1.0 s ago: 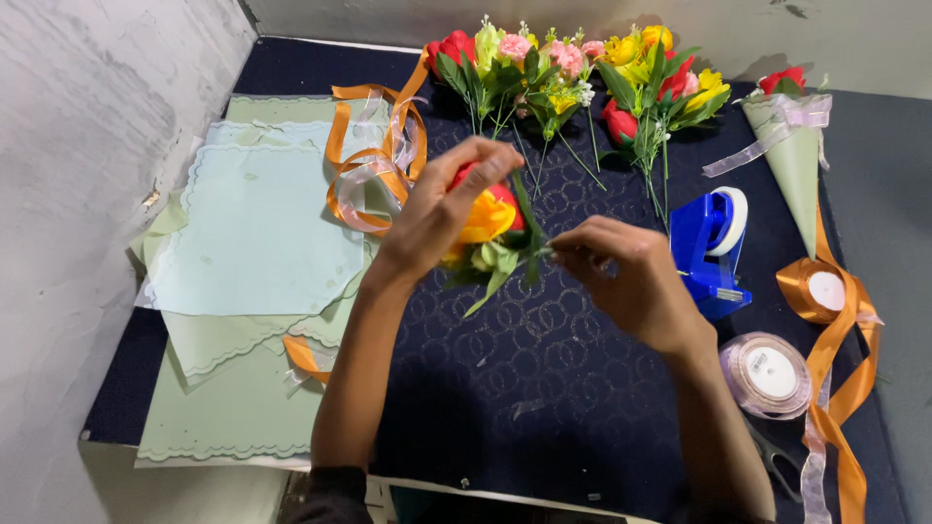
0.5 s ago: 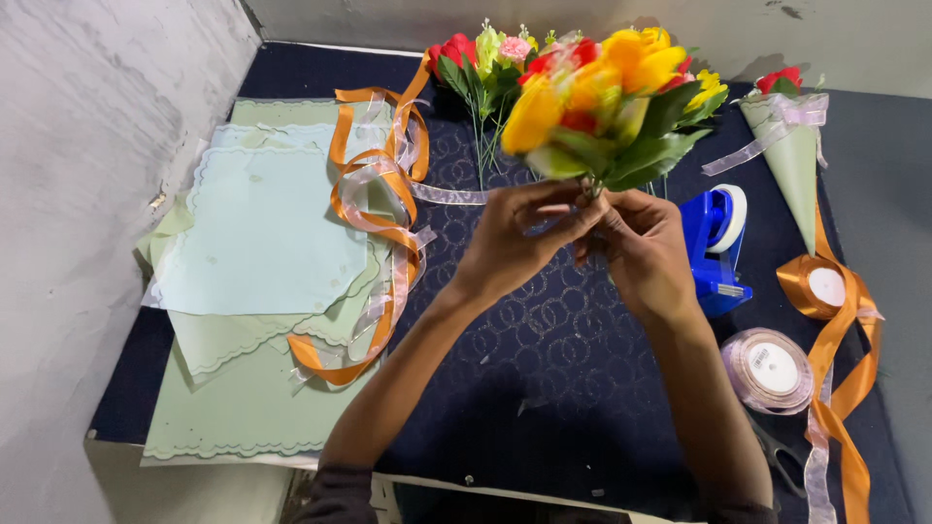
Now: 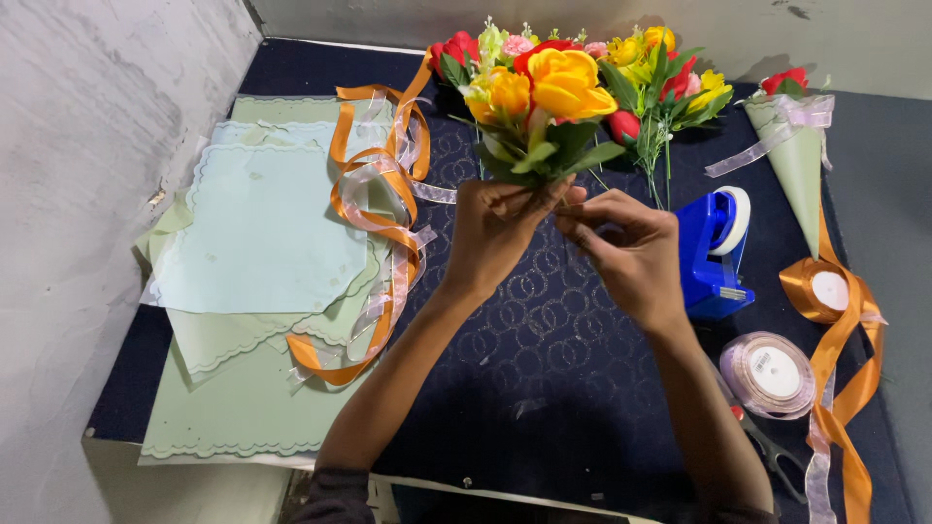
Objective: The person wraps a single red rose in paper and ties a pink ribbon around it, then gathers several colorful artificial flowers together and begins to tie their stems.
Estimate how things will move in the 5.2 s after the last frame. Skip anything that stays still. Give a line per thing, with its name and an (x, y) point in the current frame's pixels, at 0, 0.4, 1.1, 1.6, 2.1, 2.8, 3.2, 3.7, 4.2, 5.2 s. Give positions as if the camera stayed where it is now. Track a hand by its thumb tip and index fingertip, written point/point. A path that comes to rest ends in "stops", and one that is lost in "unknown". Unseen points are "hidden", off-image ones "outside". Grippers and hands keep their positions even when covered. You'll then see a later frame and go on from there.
bunch of red and yellow artificial flowers: (542, 116) (538, 118) (550, 96) (557, 112) (569, 108) (557, 111) (624, 144) (580, 331) (569, 331) (482, 241)
left hand: (574, 181)/(579, 176) (567, 181)/(573, 181) (555, 190)/(535, 146) (559, 190)/(530, 184) (573, 190)/(538, 195) (561, 180)/(526, 196) (584, 238)/(571, 210) (580, 331)/(577, 318) (564, 348)/(555, 338) (533, 305)/(514, 278)
right hand: (554, 223)/(561, 219) (556, 215)/(554, 218) (539, 218)/(545, 212) (547, 232)/(535, 233) (549, 221)/(552, 231) (535, 237)/(538, 238) (541, 264)/(546, 263) (541, 328)/(540, 327) (527, 342)/(526, 337) (614, 309)/(619, 303)

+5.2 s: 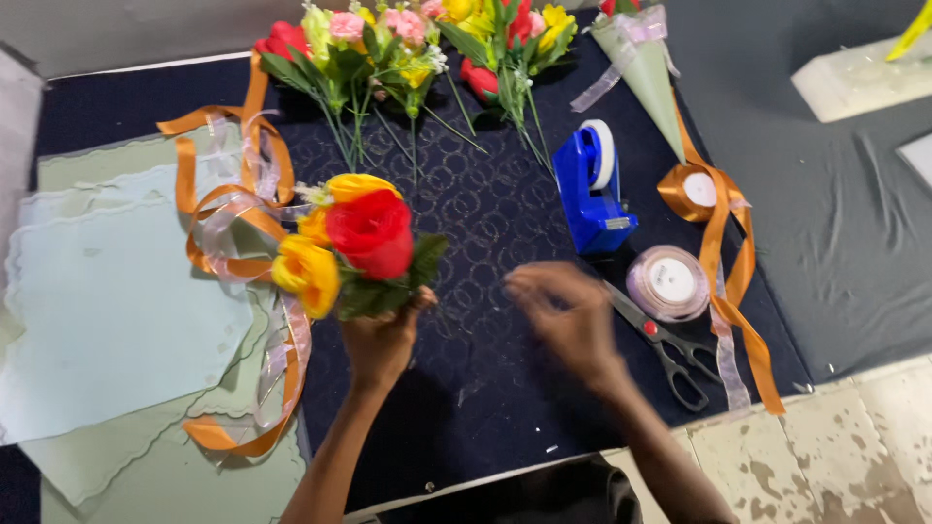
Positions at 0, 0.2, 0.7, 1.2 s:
bunch of red and yellow artificial flowers: (361, 253) (352, 249) (349, 241) (342, 237)
left hand: (435, 300)/(408, 280) (426, 293)/(407, 274) (420, 291)/(397, 266) (415, 287)/(394, 265)
right hand: (506, 283)/(508, 276) (633, 201)/(632, 199) (624, 198)/(625, 209) (615, 244)/(614, 241)

